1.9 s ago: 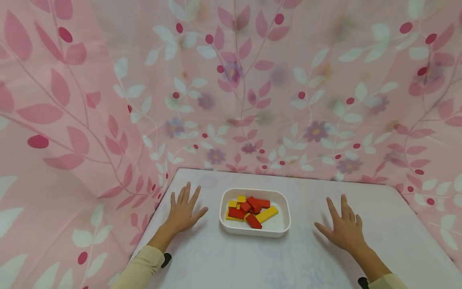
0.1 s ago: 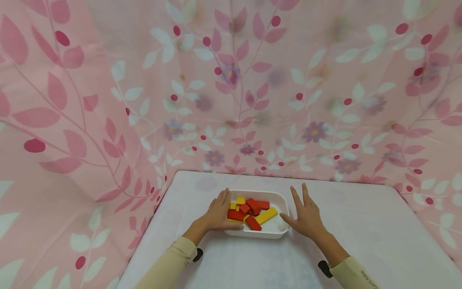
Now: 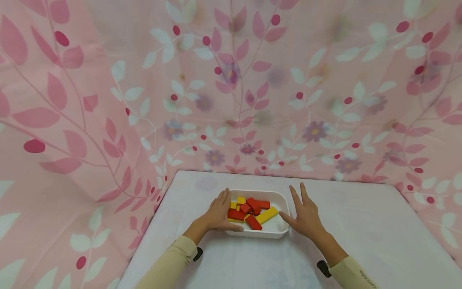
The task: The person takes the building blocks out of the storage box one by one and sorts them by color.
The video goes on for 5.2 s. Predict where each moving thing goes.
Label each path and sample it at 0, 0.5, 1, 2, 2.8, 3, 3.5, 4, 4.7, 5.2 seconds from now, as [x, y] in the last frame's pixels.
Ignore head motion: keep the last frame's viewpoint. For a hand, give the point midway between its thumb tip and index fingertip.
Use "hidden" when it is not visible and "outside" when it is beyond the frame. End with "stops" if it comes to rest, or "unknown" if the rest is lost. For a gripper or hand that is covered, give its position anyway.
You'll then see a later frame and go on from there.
right hand: [285, 202] [276, 201] [267, 200] [255, 202] [250, 203] [250, 204] [249, 204] [247, 204] [250, 205] [252, 207]

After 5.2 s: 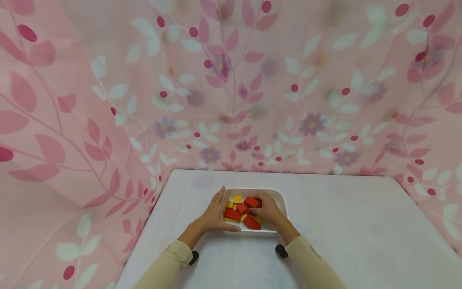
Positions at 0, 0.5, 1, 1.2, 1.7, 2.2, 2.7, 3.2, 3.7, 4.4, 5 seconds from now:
red arch block: [252, 202] [253, 201] [250, 200] [251, 200] [251, 199] [251, 198] [249, 198] [248, 196] [248, 195] [250, 196] [251, 192]
right hand: [248, 205] [249, 204] [248, 202] [247, 202] [247, 201] [247, 199] [248, 199] [247, 198] [249, 197] [250, 197] [251, 194]

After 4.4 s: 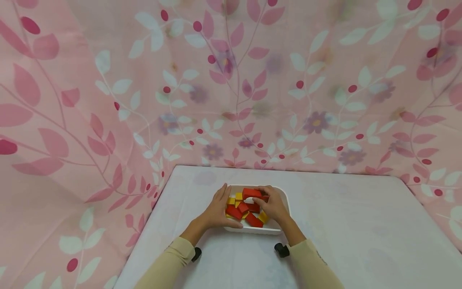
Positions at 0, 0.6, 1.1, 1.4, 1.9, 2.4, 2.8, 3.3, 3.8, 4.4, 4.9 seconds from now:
red arch block: [252, 193] [253, 190] [265, 186] [272, 185] [281, 185] [295, 187] [299, 192] stops
right hand: [252, 194] [254, 192] [267, 188] [273, 187] [283, 186] [297, 187] [301, 193] [302, 197] [301, 198] [303, 197] [304, 197]

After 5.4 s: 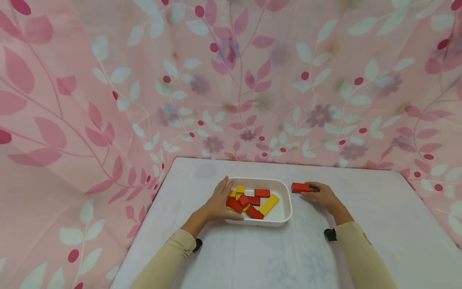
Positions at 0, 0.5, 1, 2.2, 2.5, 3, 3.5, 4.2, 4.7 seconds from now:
right hand: [303, 190] [303, 189] [302, 188] [308, 182] [311, 176] [292, 174] [270, 182] [247, 188] [243, 194]

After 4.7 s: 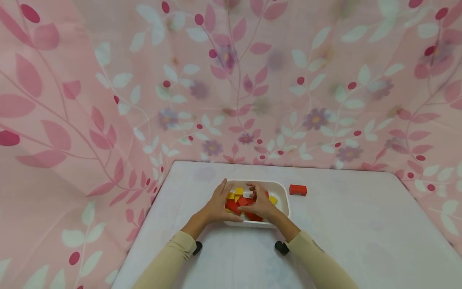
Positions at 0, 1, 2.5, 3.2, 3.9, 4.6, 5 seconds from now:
right hand: [242, 195] [240, 198] [239, 206] stops

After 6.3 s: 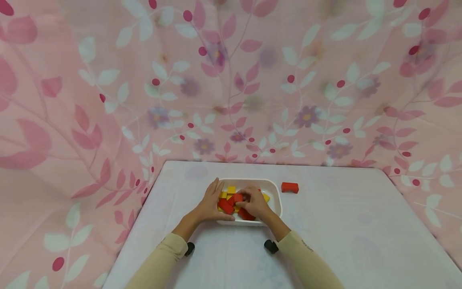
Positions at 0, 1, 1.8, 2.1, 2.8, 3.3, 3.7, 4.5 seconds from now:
small red cube block: [238, 197] [238, 197] [240, 195] [240, 193] [255, 186] [275, 183] [284, 187] [305, 188]
right hand: [234, 200] [234, 200] [235, 197] [236, 196] [252, 188] [272, 187] [288, 186] [303, 191]

